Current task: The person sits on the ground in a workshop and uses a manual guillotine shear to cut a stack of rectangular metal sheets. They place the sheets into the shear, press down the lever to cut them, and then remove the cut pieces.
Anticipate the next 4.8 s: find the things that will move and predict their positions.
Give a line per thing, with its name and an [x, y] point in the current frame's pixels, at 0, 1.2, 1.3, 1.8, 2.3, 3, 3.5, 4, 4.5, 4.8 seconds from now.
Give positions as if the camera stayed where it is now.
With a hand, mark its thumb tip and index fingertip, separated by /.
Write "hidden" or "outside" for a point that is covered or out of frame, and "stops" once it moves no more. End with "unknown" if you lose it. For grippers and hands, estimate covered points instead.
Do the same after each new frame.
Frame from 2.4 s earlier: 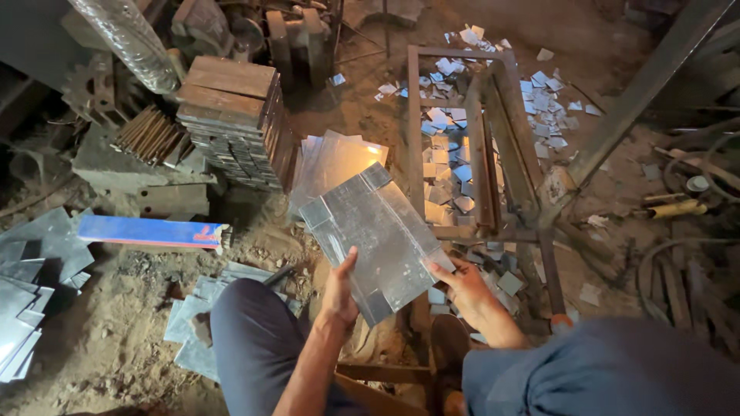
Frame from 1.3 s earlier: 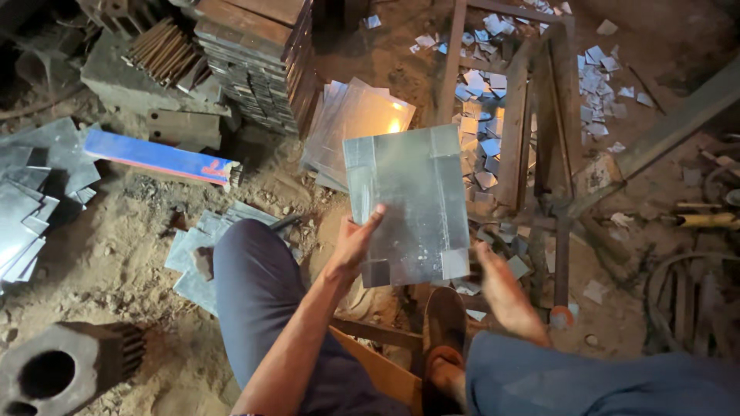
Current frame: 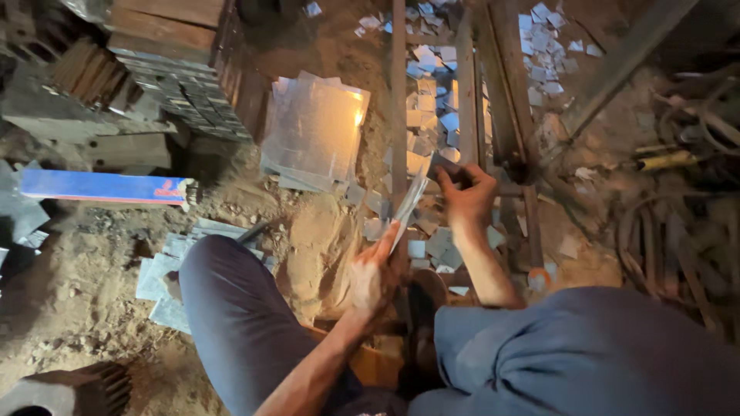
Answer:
galvanized metal sheet with notched corners: [410, 202] [411, 206] [400, 216] [414, 211] [386, 208] [410, 208] [398, 224] [423, 230] [425, 213] [413, 203]
left hand: [396, 251]/[393, 223] [387, 248]/[374, 240] [368, 234]/[355, 237] [386, 256]/[392, 235] [354, 221]/[348, 228] [375, 233]/[378, 231] [373, 227]/[370, 226] [400, 237]/[388, 232] [413, 215]/[406, 204] [404, 204]/[405, 195]
right hand: [437, 170]/[447, 182] [467, 174]/[478, 175] [466, 187]/[466, 194] [454, 180]/[467, 195] [450, 205]/[450, 205] [469, 212]/[469, 216] [476, 237]/[468, 228] [499, 241]/[494, 230] [475, 240]/[473, 243] [499, 247]/[507, 232]

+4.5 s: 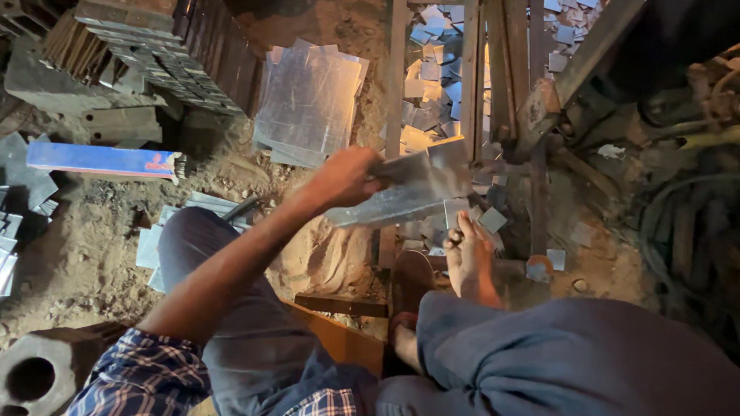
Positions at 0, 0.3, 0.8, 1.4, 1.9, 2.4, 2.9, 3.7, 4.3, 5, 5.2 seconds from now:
galvanized metal sheet with notched corners: [399, 185] [387, 175] [378, 191] [379, 198] [368, 203] [367, 195] [366, 200] [371, 207] [375, 211] stops
left hand: [385, 187]/[379, 175] [376, 175]/[379, 166] [382, 187]/[379, 185] [378, 193]/[370, 196] [365, 204]/[357, 200] [366, 200]/[361, 190] [371, 200]/[367, 192] [373, 205]/[363, 204] [376, 212]/[372, 214] stops
right hand: [461, 216]/[459, 219] [480, 223]/[490, 207] [429, 204]/[435, 201] [433, 199]/[432, 210] [413, 212]/[407, 209] [415, 216]/[411, 213] [407, 214]/[413, 216] [414, 234]/[414, 226] [433, 219]/[421, 223] [438, 232]/[435, 233] [440, 219]/[433, 221]

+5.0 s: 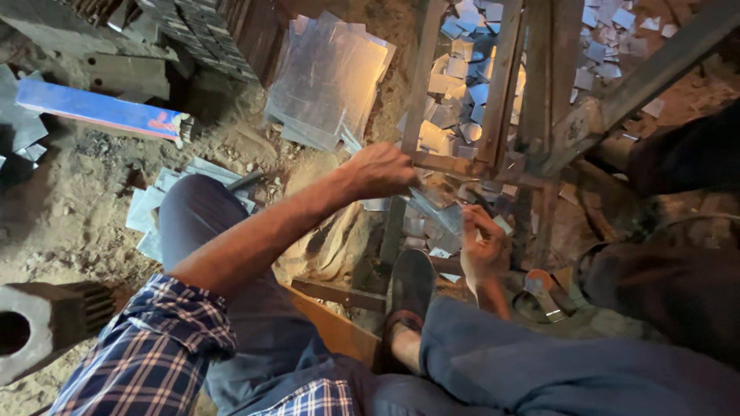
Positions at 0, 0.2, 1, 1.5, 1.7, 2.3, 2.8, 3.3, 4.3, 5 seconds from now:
galvanized metal sheet with notched corners: [407, 187] [401, 186] [407, 173] [392, 180] [400, 176] [401, 166] [400, 150] [287, 76] [314, 36] [336, 32]
left hand: [406, 185]/[402, 186] [404, 190]/[402, 189] [403, 179]/[397, 177] [394, 180]/[385, 183] [400, 174]/[390, 173] [403, 161]/[395, 164] [407, 155]/[399, 153] [262, 94]/[266, 92] [299, 63]/[311, 77] [309, 55]/[319, 76]
right hand: [465, 214]/[460, 214] [464, 202]/[457, 203] [449, 212]/[457, 201] [449, 200]/[438, 204] [449, 201]/[446, 202] [465, 189]/[456, 199] [455, 184]/[456, 181] [437, 183]/[447, 162] [364, 116]/[369, 122] [360, 123]/[363, 132]

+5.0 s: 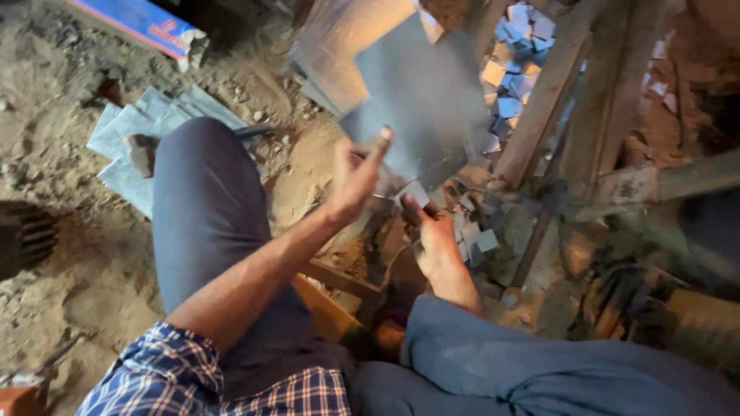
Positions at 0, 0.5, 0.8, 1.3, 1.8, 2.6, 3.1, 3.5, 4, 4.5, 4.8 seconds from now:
galvanized metal sheet with notched corners: [416, 106] [412, 106] [423, 115] [436, 124] [473, 232] [440, 133] [420, 135] [421, 136] [426, 137] [474, 154] [460, 149]
small square metal offcut: hidden hidden hidden hidden hidden hidden [469, 195] [468, 198] [470, 202] [461, 209] [460, 209]
left hand: [388, 134]/[388, 152] [365, 101]/[374, 104] [383, 105]/[386, 115] [411, 130]/[397, 149] [435, 232]/[453, 225] [412, 113]/[407, 131] [396, 111]/[398, 131] [396, 113]/[394, 133] [403, 114]/[396, 131] [446, 150]/[432, 149] [440, 147]/[420, 154]
right hand: [408, 201]/[405, 203] [504, 193]/[482, 183] [491, 187]/[481, 194] [461, 200]/[455, 205] [452, 215]/[447, 220] [474, 221]/[470, 216] [492, 214]/[501, 188] [463, 216]/[473, 196] [469, 213]/[473, 199] [460, 211]/[460, 204] [460, 213]/[459, 205]

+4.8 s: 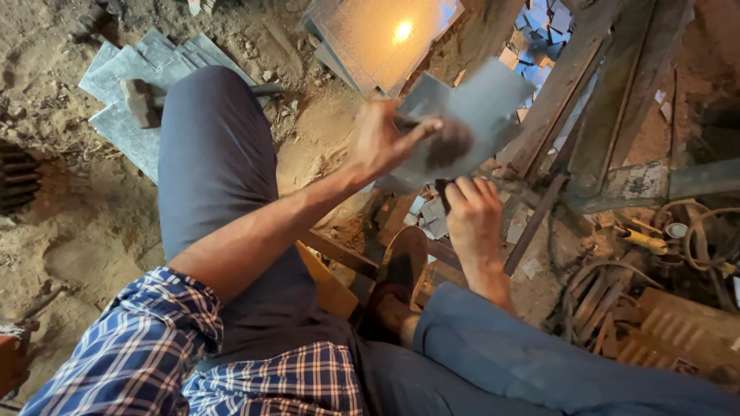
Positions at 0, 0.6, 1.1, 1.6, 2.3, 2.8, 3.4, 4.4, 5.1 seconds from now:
galvanized metal sheet with notched corners: [453, 129] [471, 142] [431, 125] [428, 126] [423, 132] [429, 95] [419, 79] [423, 61] [476, 68]
small square metal offcut: [446, 191] [455, 191] [454, 191] [464, 190] [462, 192] [475, 202] hidden hidden hidden
left hand: [433, 125]/[412, 131] [443, 136]/[427, 137] [417, 107]/[405, 126] [412, 108]/[393, 132] [414, 107]/[401, 125] [408, 85]/[395, 102] [401, 90]/[403, 95] [408, 100]/[379, 100] [393, 63]/[396, 66]
right hand: [446, 195]/[446, 187] [457, 195]/[453, 187] [459, 205]/[459, 193] [466, 202]/[466, 191] [469, 207]/[468, 195] [479, 200]/[482, 197] [436, 191]/[471, 152] [460, 153]/[465, 147] [494, 152]/[494, 157]

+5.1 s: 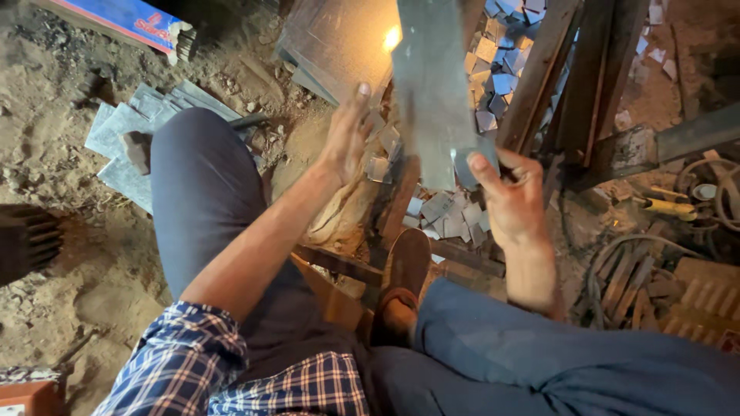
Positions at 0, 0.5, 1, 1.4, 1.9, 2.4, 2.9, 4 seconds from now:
galvanized metal sheet with notched corners: [437, 87] [422, 113] [427, 120] [452, 164] [408, 139] [410, 161] [405, 136] [398, 150]
left hand: [362, 93]/[369, 92] [395, 118]/[387, 119] [398, 138]/[395, 132] [413, 181]/[425, 167] [372, 117]/[375, 129] [376, 137]/[377, 153] [374, 118]/[378, 123] [367, 124]/[366, 141]
right hand: [468, 163]/[472, 167] [469, 190]/[464, 193] [446, 193]/[445, 199] [451, 192]/[451, 198] [460, 203]/[454, 198] [458, 209]/[457, 206] [458, 195]/[456, 209] [438, 210]/[452, 212]

